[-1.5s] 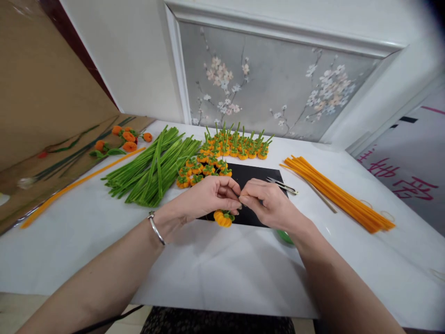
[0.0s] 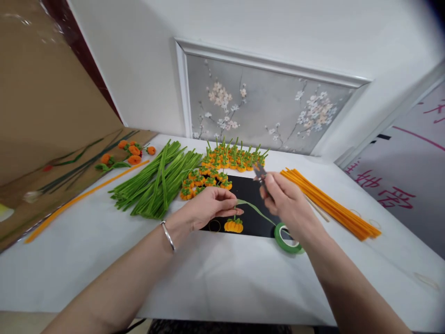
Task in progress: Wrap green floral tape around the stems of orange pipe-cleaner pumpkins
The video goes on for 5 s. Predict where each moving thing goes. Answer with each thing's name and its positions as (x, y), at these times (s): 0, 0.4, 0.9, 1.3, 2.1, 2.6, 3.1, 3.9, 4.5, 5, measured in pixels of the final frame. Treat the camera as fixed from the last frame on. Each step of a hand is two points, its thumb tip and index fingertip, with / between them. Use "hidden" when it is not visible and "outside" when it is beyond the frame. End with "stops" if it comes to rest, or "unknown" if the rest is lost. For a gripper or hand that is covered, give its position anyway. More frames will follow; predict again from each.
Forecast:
orange pipe-cleaner pumpkin with green stem: (234, 225) (233, 227) (236, 231) (239, 233) (234, 226) (230, 223) (226, 226) (221, 228) (221, 227) (220, 224)
silver thread snips: (262, 176) (253, 233) (247, 225) (246, 221) (273, 194) (247, 197) stops
left hand: (243, 202)/(235, 205) (246, 204)/(239, 207) (249, 211)/(243, 211) (249, 217)/(245, 214) (246, 209)/(242, 208) (242, 211)/(241, 198) (242, 212)/(242, 204) (240, 219)/(243, 210) (237, 219)/(241, 208) (238, 213)/(239, 203)
right hand: (268, 176)/(265, 193) (256, 225)/(252, 239) (251, 223)/(243, 231) (249, 220)/(239, 222) (280, 196)/(278, 193) (252, 193)/(251, 194) (241, 205)/(247, 216) (245, 212)/(245, 223) (246, 212)/(242, 221) (246, 208)/(238, 205)

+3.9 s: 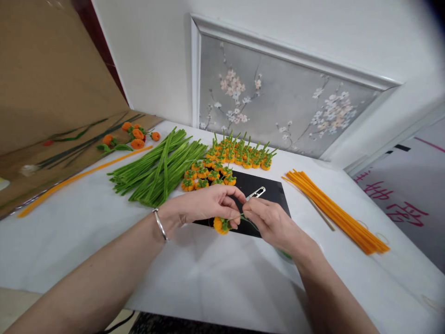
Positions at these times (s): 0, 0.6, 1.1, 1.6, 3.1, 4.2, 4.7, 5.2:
orange pipe-cleaner pumpkin with green stem: (221, 225) (221, 223) (221, 220) (221, 221) hidden (222, 216) (225, 221) (240, 195)
left hand: (243, 218)/(247, 208) (239, 216)/(244, 206) (241, 210)/(242, 200) (245, 209)/(245, 202) (237, 208)/(240, 202) (242, 207)/(243, 198) (246, 209)/(246, 198) (234, 183)/(238, 194)
right hand: (248, 210)/(247, 222) (249, 210)/(243, 219) (250, 206)/(241, 202) (246, 209)/(244, 221) (247, 205)/(244, 212) (249, 205)/(241, 198) (251, 202)/(242, 209) (269, 190)/(263, 193)

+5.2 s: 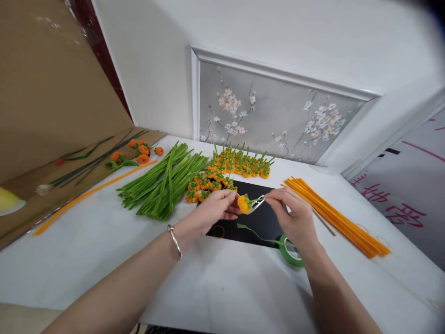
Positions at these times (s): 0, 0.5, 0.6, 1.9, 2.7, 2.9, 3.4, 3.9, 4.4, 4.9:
orange pipe-cleaner pumpkin with green stem: (244, 204) (241, 184) (236, 180) (244, 180) stops
roll of green floral tape: (293, 250) (293, 250) (293, 250) (293, 250) (308, 226) (308, 228) (313, 230) stops
orange pipe-cleaner pumpkin with green stem: hidden hidden hidden hidden hidden hidden hidden hidden (216, 159) (255, 166)
left hand: (238, 193)/(241, 203) (258, 228)/(257, 239) (256, 227)/(257, 238) (247, 201)/(249, 209) (254, 208)/(254, 211) (254, 212)/(254, 215) (235, 164)/(233, 170) (220, 165)/(222, 156) (219, 152)/(219, 153) (261, 159)/(264, 161)
right hand: (270, 198)/(265, 202) (260, 175)/(257, 178) (254, 171)/(252, 173) (267, 194)/(260, 192) (306, 219)/(292, 218) (302, 212)/(289, 207) (258, 213)/(247, 201) (256, 220)/(243, 214) (251, 222)/(238, 218) (256, 220)/(244, 215)

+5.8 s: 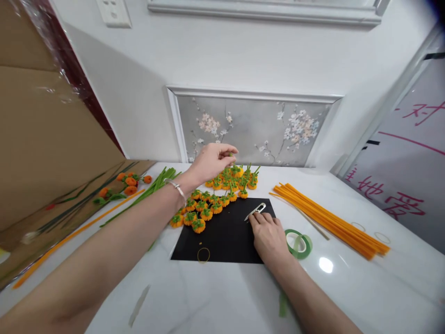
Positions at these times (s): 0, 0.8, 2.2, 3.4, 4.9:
silver thread snips: (256, 211) (261, 211) (252, 220) stops
orange pipe-cleaner pumpkin with green stem: (236, 172) (231, 252) (231, 240) (226, 233) hidden
left hand: (236, 160)/(239, 153) (238, 231)/(230, 224) (238, 223)/(245, 222) (230, 216)/(231, 225) (281, 234)/(288, 232)
right hand: (257, 225)/(249, 215) (267, 217)/(261, 214) (311, 189)/(306, 189) (240, 225)/(237, 216) (335, 253)/(337, 261)

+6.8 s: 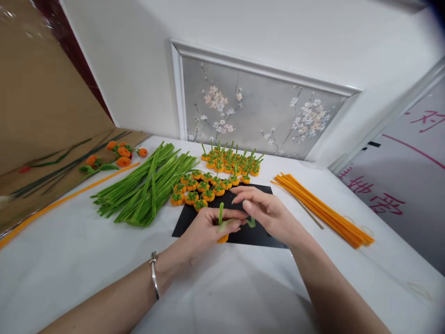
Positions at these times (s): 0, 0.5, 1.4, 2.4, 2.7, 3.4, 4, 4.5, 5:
orange pipe-cleaner pumpkin with green stem: (222, 236) (225, 240) (233, 220) (233, 219) (234, 219) (236, 226) (236, 230) stops
left hand: (243, 224)/(247, 219) (247, 232)/(241, 236) (242, 223)/(233, 213) (236, 212)/(235, 214) (236, 212)/(236, 214) (241, 225)/(239, 222) (241, 221)/(241, 225) (242, 223)/(236, 222) (242, 222)/(236, 221)
right hand: (246, 205)/(235, 204) (233, 227)/(233, 230) (251, 205)/(242, 207) (239, 219)/(237, 213) (257, 202)/(245, 207) (241, 219)/(244, 224) (243, 219)/(245, 228) (242, 223)/(237, 220) (244, 222)/(243, 230)

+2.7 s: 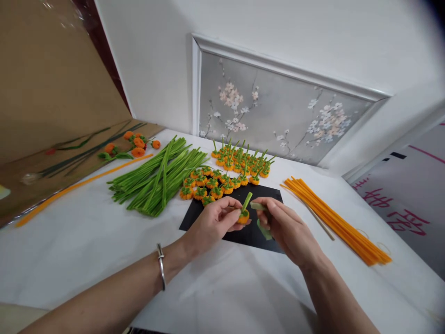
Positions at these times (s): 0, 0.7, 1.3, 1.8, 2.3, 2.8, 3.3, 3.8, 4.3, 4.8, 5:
orange pipe-cleaner pumpkin with green stem: (243, 217) (243, 225) (243, 229) (242, 232) (242, 229) (244, 233) (241, 223) (239, 219) (240, 223) (243, 213) (243, 212)
left hand: (245, 210)/(244, 212) (249, 224)/(246, 220) (249, 221)/(249, 224) (250, 222)/(243, 221) (250, 221)/(244, 220) (250, 226)/(247, 226) (247, 222)/(249, 214) (248, 223)/(249, 220) (252, 219)/(237, 219) (254, 206)/(241, 209) (255, 207)/(242, 208)
right hand: (267, 202)/(254, 206) (249, 218)/(251, 224) (251, 219)/(252, 228) (250, 222)/(245, 219) (251, 221)/(250, 230) (253, 223)/(251, 232) (251, 221)/(246, 223) (247, 219)/(249, 225) (250, 217)/(244, 220) (254, 206)/(252, 202) (254, 205)/(252, 202)

